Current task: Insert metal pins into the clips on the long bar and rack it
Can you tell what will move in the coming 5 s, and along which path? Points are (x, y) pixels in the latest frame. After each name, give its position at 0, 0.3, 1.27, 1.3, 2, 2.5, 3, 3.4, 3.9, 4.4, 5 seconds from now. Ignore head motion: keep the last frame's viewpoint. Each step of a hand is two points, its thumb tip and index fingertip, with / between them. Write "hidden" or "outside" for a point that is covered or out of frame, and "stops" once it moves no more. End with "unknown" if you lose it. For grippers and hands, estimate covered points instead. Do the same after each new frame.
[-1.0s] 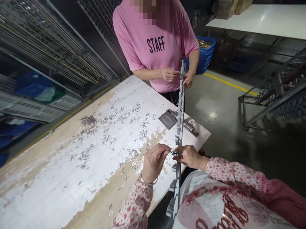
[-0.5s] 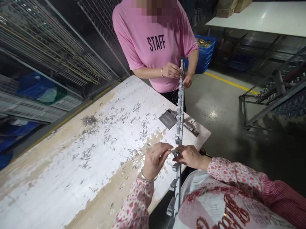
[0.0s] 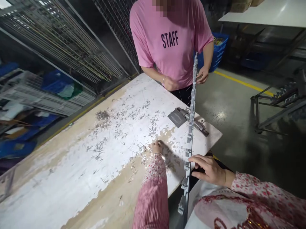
long grey bar with clips: (190, 135) (190, 136) (191, 147) (192, 147) (192, 144) (192, 144) (192, 142) (192, 145) (193, 143) (194, 143) (194, 154)
small metal pin: hidden hidden hidden hidden hidden hidden hidden (171, 150) (191, 164) hidden hidden
right hand: (193, 174)/(189, 162) (189, 174)/(186, 162) (185, 164)/(185, 160) (185, 164)/(185, 160) (185, 164)/(187, 162) (187, 165)/(188, 163) (187, 165)/(187, 162) (185, 164)/(188, 162) (184, 164)/(188, 160) (188, 166)/(190, 161) (194, 186)/(195, 172)

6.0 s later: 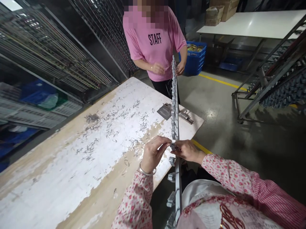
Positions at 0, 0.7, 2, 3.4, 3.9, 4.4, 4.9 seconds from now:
right hand: (170, 153)/(174, 150) (181, 172)/(177, 159) (173, 165)/(176, 161) (177, 183)/(178, 174) (176, 181)/(176, 173) (173, 181)/(174, 174) (174, 179)/(177, 175)

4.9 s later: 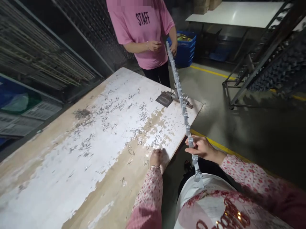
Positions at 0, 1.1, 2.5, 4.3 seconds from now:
long grey bar with clips: (183, 107) (185, 110) (189, 110) (188, 109)
left hand: (163, 152)/(162, 153) (184, 138)/(184, 132) (140, 152)/(141, 154) (149, 148)/(148, 150)
right hand: (186, 149)/(187, 146) (189, 149)/(189, 145) (200, 165)/(197, 157) (210, 176)/(208, 169)

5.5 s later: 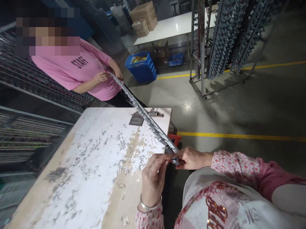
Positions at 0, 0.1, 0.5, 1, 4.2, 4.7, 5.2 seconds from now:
left hand: (166, 162)/(172, 159) (167, 161)/(173, 158) (164, 161)/(166, 153) (170, 161)/(172, 160) unknown
right hand: (177, 170)/(176, 163) (177, 170)/(176, 164) (176, 172)/(175, 164) (175, 172)/(176, 165) (222, 36)/(220, 40) (210, 37)/(208, 40) (219, 27)/(218, 36)

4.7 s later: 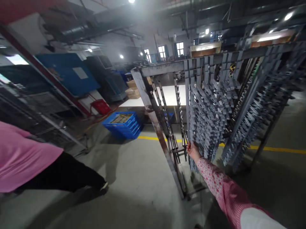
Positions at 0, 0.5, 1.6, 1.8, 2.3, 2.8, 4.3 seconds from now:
long grey bar with clips: (189, 118) (180, 129) hidden hidden hidden hidden outside
right hand: (191, 139)/(188, 142) (193, 167)/(194, 172) unknown

